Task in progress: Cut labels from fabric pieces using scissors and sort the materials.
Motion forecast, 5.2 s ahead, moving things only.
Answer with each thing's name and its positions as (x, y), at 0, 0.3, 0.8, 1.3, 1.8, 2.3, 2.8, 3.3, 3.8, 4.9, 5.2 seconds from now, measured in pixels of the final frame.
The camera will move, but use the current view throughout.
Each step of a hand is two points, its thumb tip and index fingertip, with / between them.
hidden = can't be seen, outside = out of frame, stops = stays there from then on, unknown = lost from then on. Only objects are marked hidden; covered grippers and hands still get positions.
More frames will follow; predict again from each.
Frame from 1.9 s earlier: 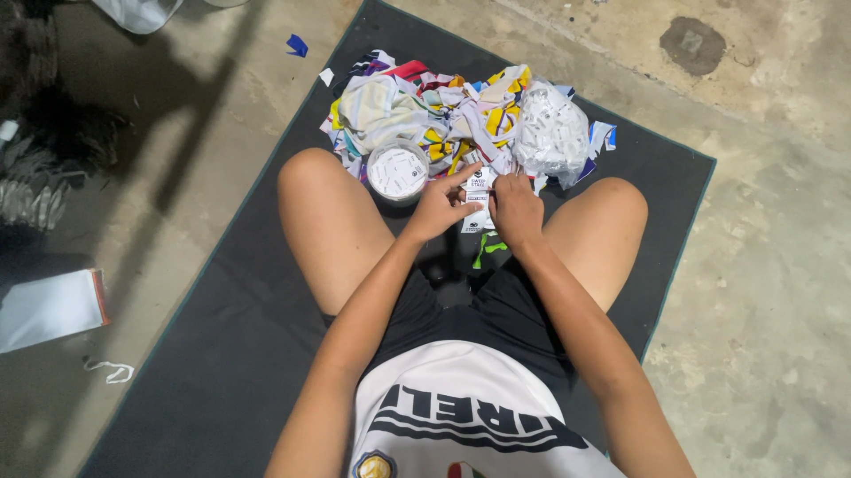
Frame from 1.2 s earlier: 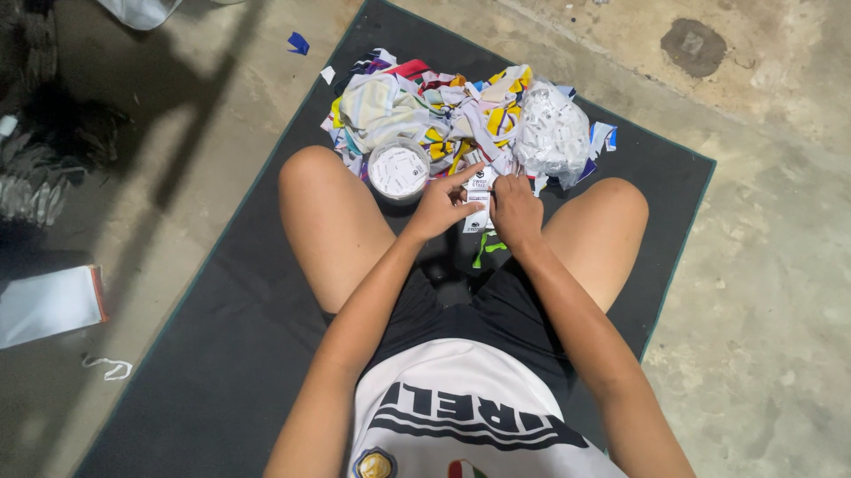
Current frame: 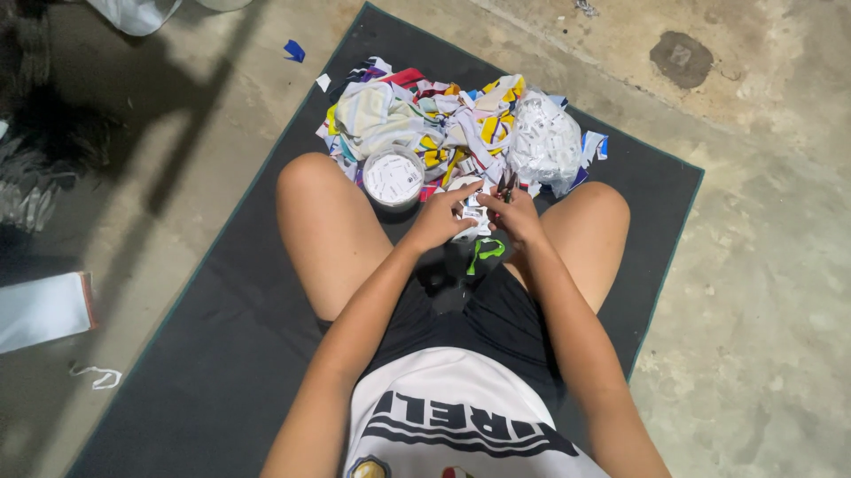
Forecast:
thread snips: (507, 186) (527, 188) (523, 217) (503, 213) (495, 207) (523, 202) (534, 192) (497, 194) (509, 193) (505, 175) (515, 178)
roll of white printed label tape: (476, 200) (475, 199) (480, 201) (472, 179) (468, 175) (471, 186) (506, 181) (473, 171) (477, 173) (469, 181) (477, 187)
cut white label: (472, 223) (452, 208) (399, 179) (388, 177) (389, 179) hidden hidden hidden hidden hidden hidden
left hand: (477, 223)/(484, 179) (460, 196)/(464, 143) (404, 182)/(401, 170) (386, 184)/(381, 170) (414, 184)/(400, 186) (448, 146)/(446, 141) (505, 156)/(507, 130) (476, 141)/(478, 114) (464, 134)/(463, 103) (465, 164)/(463, 124) (476, 179)/(481, 141)
right hand: (476, 197)/(485, 197) (499, 189)/(502, 191) (494, 217)/(498, 218) (477, 210)/(481, 213) (471, 207)/(475, 209) (499, 199)/(502, 200) (507, 190)/(510, 188) (472, 199)/(478, 196) (483, 192)/(488, 191) (501, 186)/(502, 183) (508, 186)/(516, 186)

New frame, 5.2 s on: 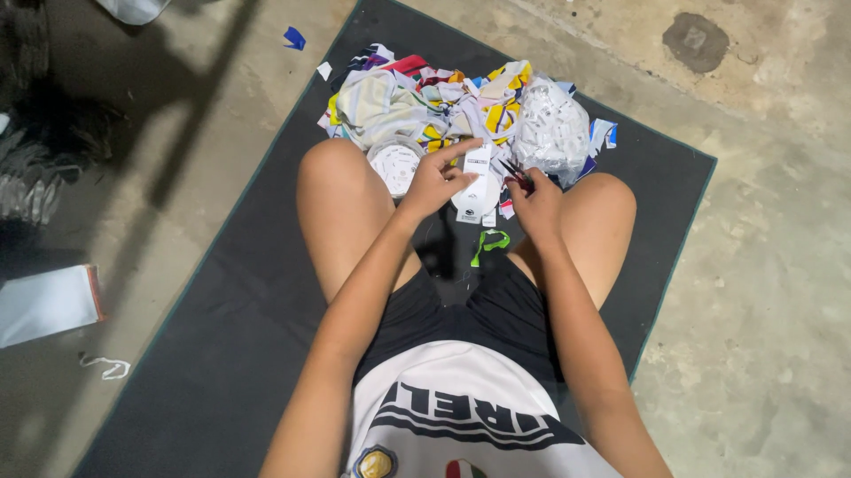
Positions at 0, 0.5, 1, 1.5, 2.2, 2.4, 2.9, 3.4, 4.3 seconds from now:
left hand: (475, 177)/(480, 138) (480, 191)/(490, 151) (480, 196)/(494, 160) (480, 198)/(494, 161) (478, 198)/(492, 162) (478, 198)/(492, 162) (476, 199)/(490, 161) (477, 199)/(490, 161) (482, 200)/(495, 156)

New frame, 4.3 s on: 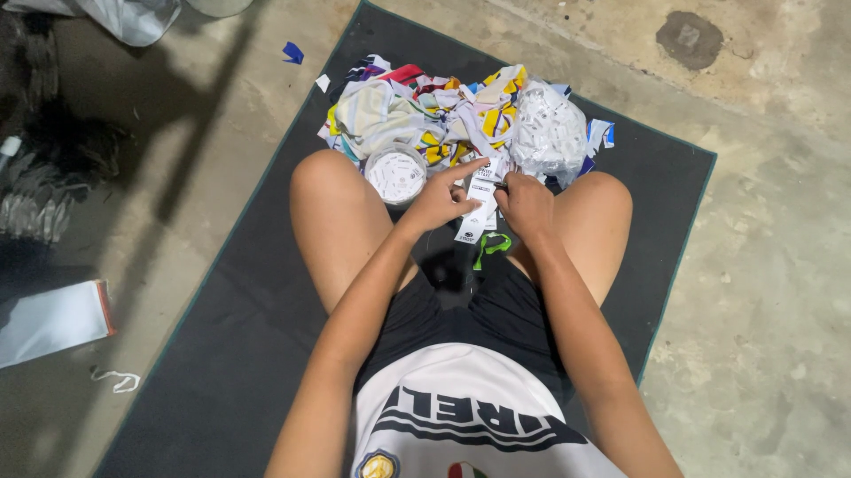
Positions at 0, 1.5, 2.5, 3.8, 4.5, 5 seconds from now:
thread snips: (499, 185) (525, 162) (556, 183) (514, 182) (529, 164) (528, 170)
roll of white printed label tape: (480, 198) (490, 188) (480, 187) (466, 165) (479, 180) (486, 178)
cut white label: hidden (480, 221) (409, 181) (390, 172) hidden hidden
left hand: (477, 204)/(487, 159) (489, 208)/(497, 160) (404, 167)/(390, 164) (427, 199)/(407, 178) (472, 155)/(481, 134) (477, 199)/(476, 163)
right hand: (499, 192)/(509, 192) (504, 172)/(502, 177) (532, 173)/(532, 179) (490, 177)/(491, 180) (498, 166)/(500, 169) (495, 170)/(496, 175)

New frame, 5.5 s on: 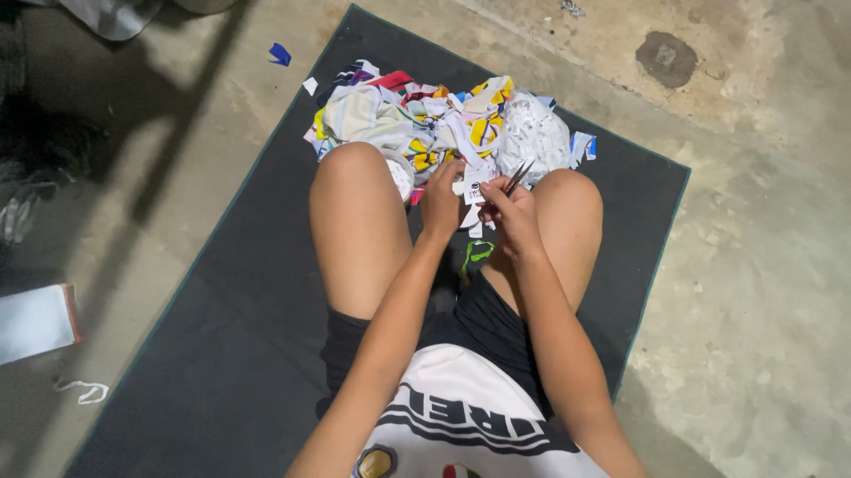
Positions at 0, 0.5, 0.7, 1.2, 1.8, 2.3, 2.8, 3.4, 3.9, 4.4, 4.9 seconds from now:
thread snips: (516, 179) (529, 186) (507, 187) (499, 193) (510, 181) (506, 191) (515, 190) (513, 185) (508, 183) (507, 185) (503, 191)
left hand: (468, 182)/(465, 170) (473, 197)/(472, 197) (472, 199)/(470, 205) (475, 190)/(474, 191) (473, 173)/(472, 172) (466, 172)/(453, 144) (481, 186)/(454, 140) (474, 189)/(457, 146) (467, 188)/(464, 150) (470, 188)/(471, 152) (481, 199)/(487, 163)
right hand: (483, 185)/(485, 191) (508, 174)/(502, 166) (485, 182)/(482, 178) (476, 199)/(481, 199) (484, 192)/(495, 194) (478, 202)/(486, 199) (488, 194)/(495, 191) (487, 194)/(494, 188) (507, 188)/(498, 176) (495, 193)/(511, 198) (503, 182)/(511, 195)

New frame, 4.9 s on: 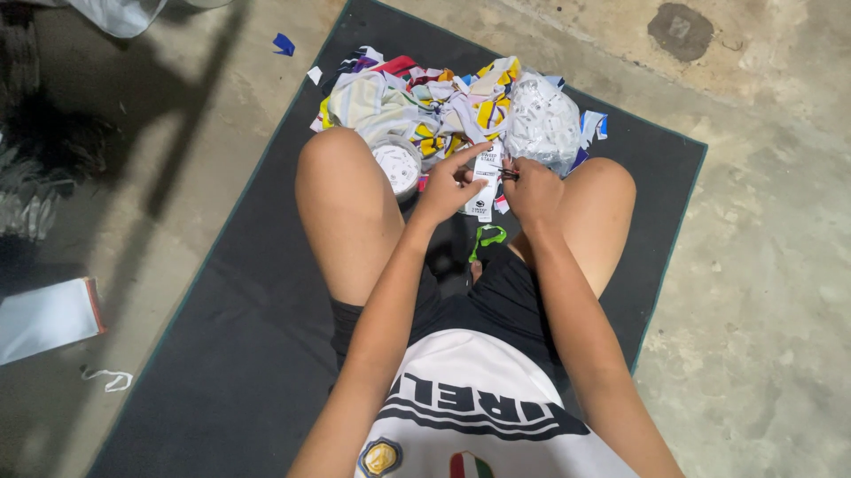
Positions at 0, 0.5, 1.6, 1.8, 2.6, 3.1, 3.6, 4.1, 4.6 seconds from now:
thread snips: (508, 174) (505, 176) (504, 176) (504, 176) (504, 176) (501, 175) (507, 171) (531, 155) (542, 174)
cut white label: hidden hidden hidden hidden hidden hidden hidden (481, 206) (468, 179)
left hand: (485, 182)/(489, 145) (484, 186)/(491, 149) (484, 188)/(492, 149) (485, 188)/(491, 149) (487, 189)/(494, 151) (486, 190)/(494, 150) (484, 183)/(487, 139) (487, 194)/(493, 155) (464, 172)/(443, 153)
right hand: (507, 165)/(516, 178) (505, 169)/(514, 178) (508, 165)/(514, 179) (507, 165)/(514, 178) (507, 166)/(513, 179) (506, 167)/(512, 179) (508, 175)/(510, 175) (498, 163)/(500, 167) (512, 171)/(510, 178)

